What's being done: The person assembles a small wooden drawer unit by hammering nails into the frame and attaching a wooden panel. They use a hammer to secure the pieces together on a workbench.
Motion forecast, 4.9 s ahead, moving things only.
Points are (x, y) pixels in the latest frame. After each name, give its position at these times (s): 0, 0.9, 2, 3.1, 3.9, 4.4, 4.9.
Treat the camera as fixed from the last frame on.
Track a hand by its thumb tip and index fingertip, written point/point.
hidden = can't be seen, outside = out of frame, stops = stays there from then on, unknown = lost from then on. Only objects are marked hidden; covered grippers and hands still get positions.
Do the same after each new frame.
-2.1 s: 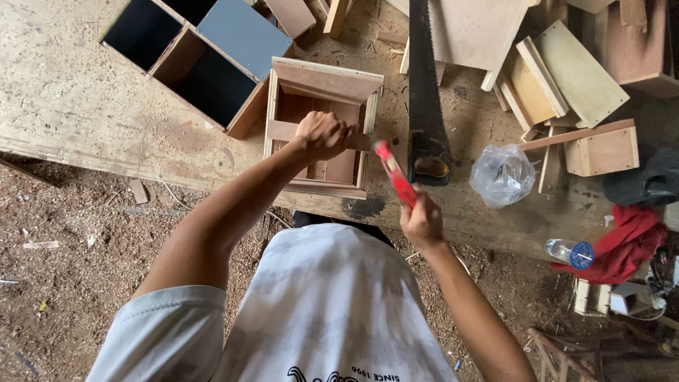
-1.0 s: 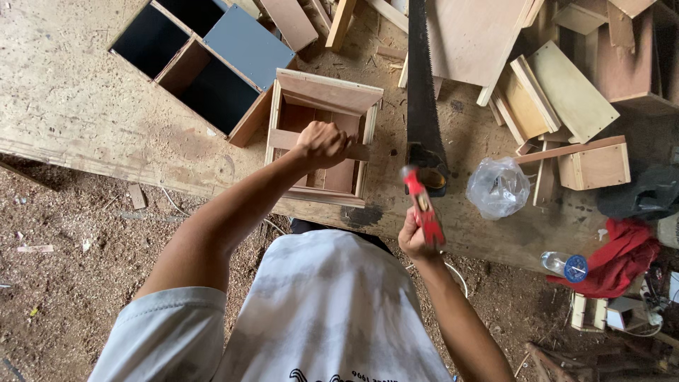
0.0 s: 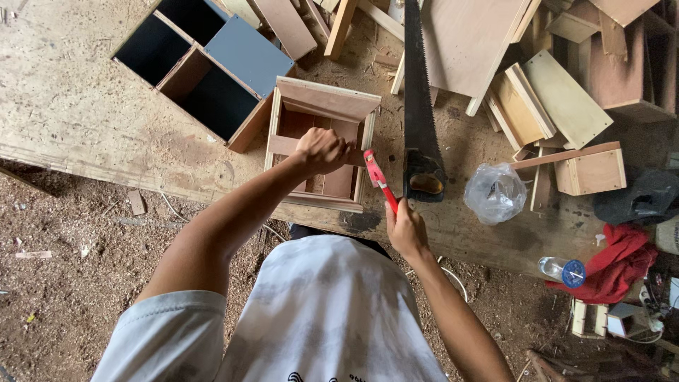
red claw hammer: (385, 191) (394, 184) (399, 191) (420, 193) (397, 190) (384, 182) (402, 186)
left hand: (347, 147)/(333, 150) (341, 146)/(329, 148) (350, 142)/(347, 136) (351, 142)/(343, 141) (346, 146)/(334, 148) (347, 144)/(333, 148) (349, 135)/(332, 139)
right hand: (389, 205)/(391, 213) (394, 202)/(393, 211) (395, 200)/(393, 197) (409, 208)/(410, 201) (393, 202)/(391, 205) (384, 199)/(387, 206) (397, 200)/(390, 211)

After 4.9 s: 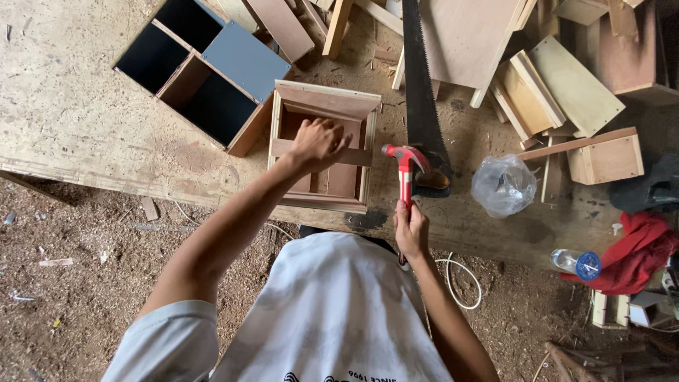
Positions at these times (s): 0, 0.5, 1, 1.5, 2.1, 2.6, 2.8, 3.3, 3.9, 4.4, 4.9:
red claw hammer: (405, 188) (411, 199) (439, 227) (408, 221) (424, 220) (408, 230) (418, 229) (388, 221) (372, 168) (361, 173) (361, 173)
small plywood drawer frame: (321, 147) (324, 149) (325, 140) (325, 130) (328, 135) (322, 143) (322, 143) (309, 141) stops
left hand: (350, 139)/(334, 143) (327, 205)/(313, 199) (341, 199)/(328, 197) (345, 184)/(333, 178) (342, 189)/(336, 181) (316, 172)/(313, 154) (232, 162)/(239, 147) (264, 181)/(258, 156) (283, 190)/(256, 160) (423, 216)/(430, 196) (456, 220)/(464, 205)
right hand: (401, 203)/(395, 213) (407, 204)/(400, 205) (424, 232)/(420, 240) (404, 234)/(408, 233) (415, 232)/(418, 232) (393, 241)/(400, 244) (405, 239)/(410, 239) (378, 236)/(382, 234) (373, 185)/(378, 175) (488, 198)/(485, 195) (468, 204)/(471, 198)

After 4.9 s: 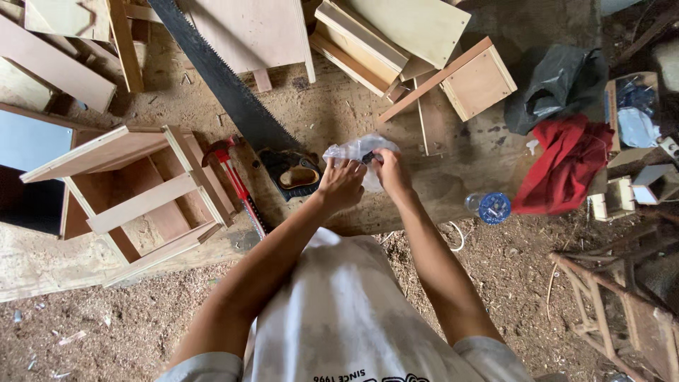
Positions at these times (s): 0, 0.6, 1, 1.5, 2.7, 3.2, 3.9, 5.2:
red claw hammer: (239, 186) (239, 186) (239, 186) (239, 186) (241, 185) (242, 182) (234, 169) (211, 222)
small plywood drawer frame: (140, 199) (140, 199) (140, 199) (140, 199) (130, 209) (132, 210) (133, 208) (140, 211)
small nail: hidden hidden (354, 152) (200, 189) (175, 194) (180, 196) stops
left hand: (360, 188)/(363, 166) (363, 175)/(363, 161) (352, 157)/(351, 150) (199, 196)/(200, 192) (176, 200)/(173, 194) (181, 202)/(180, 197) stops
right hand: (375, 158)/(376, 150) (381, 155)/(382, 154) (361, 154)/(356, 154) (257, 188)/(258, 185) (251, 194)/(254, 179) (246, 195)/(245, 187) (234, 177)/(240, 172) (213, 232)/(228, 229)

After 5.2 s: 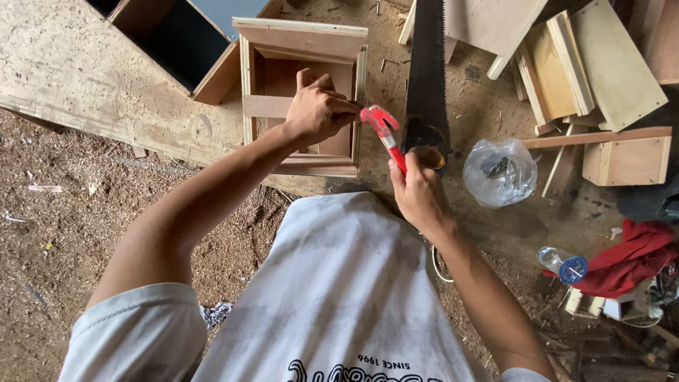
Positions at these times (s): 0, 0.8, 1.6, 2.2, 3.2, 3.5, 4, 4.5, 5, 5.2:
red claw hammer: (394, 152) (397, 149) (403, 147) (388, 147) (380, 140) (400, 150) (400, 121) (406, 121) (383, 140) (411, 137)
left hand: (359, 119)/(360, 113) (359, 120)/(360, 115) (344, 96)/(338, 81) (340, 94)/(322, 107) (340, 95)/(322, 109) (338, 95)/(320, 110) stops
right hand: (392, 162)/(403, 167) (392, 162)/(401, 157) (400, 160)/(412, 163) (390, 159)/(404, 163) (389, 153)/(396, 148) (392, 154)/(402, 150) (405, 132)/(412, 142) (405, 132)/(411, 131) (387, 146)/(403, 151) (402, 148)/(405, 141)

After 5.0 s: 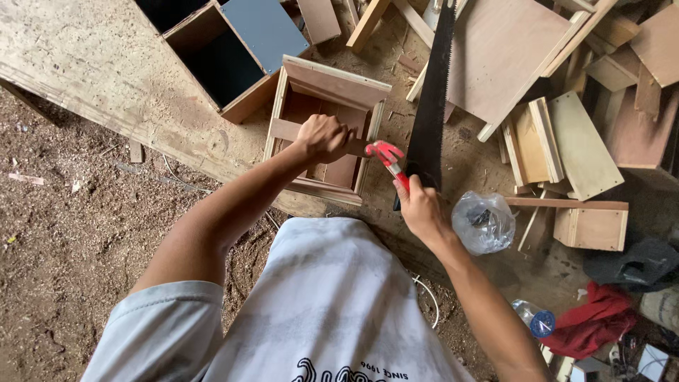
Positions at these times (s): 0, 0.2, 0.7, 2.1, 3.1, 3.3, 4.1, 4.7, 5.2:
red claw hammer: (399, 175) (430, 174) (401, 177) (431, 179) (425, 208) (435, 211) (434, 220) (445, 216) (460, 218)
small plywood drawer frame: (325, 132) (323, 129) (322, 130) (325, 130) (323, 124) (331, 124) (348, 126) stops
left hand: (351, 130)/(333, 139) (350, 130)/(331, 139) (348, 128)/(331, 137) (351, 129)/(336, 136) (335, 213)/(333, 171) (352, 187)/(333, 182) (376, 183)/(356, 177) (374, 183)/(352, 179) (378, 180)/(360, 173)
right hand: (396, 182)/(408, 188) (413, 184)/(414, 180) (398, 182)/(406, 188) (414, 195)/(417, 190) (420, 200)/(414, 210) (435, 200)/(424, 214) (438, 206)/(426, 221) (450, 202)/(437, 217) (464, 203)/(449, 215)

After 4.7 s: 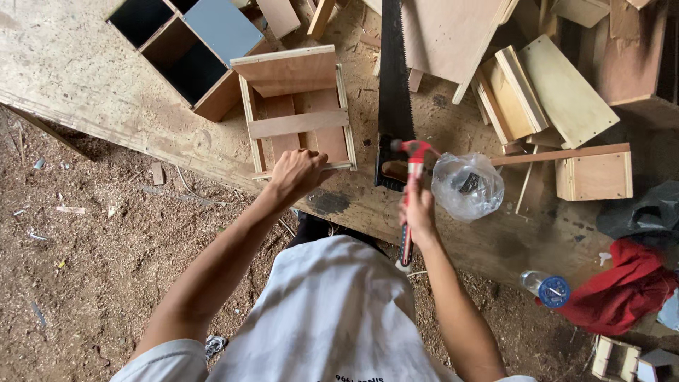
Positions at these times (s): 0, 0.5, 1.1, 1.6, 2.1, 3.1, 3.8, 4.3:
red claw hammer: (412, 193) (427, 193) (402, 189) (381, 115) (402, 102) (383, 133) (393, 114) (403, 169)
left hand: (334, 168)/(315, 167) (336, 165)/(321, 160) (325, 157)/(314, 166) stops
right hand: (414, 177)/(404, 195) (428, 177)/(415, 191) (395, 187)/(393, 194) (373, 138)/(378, 132) (386, 132)/(390, 132) (375, 138)/(383, 149) (387, 137)/(392, 142) (402, 158)/(393, 171)

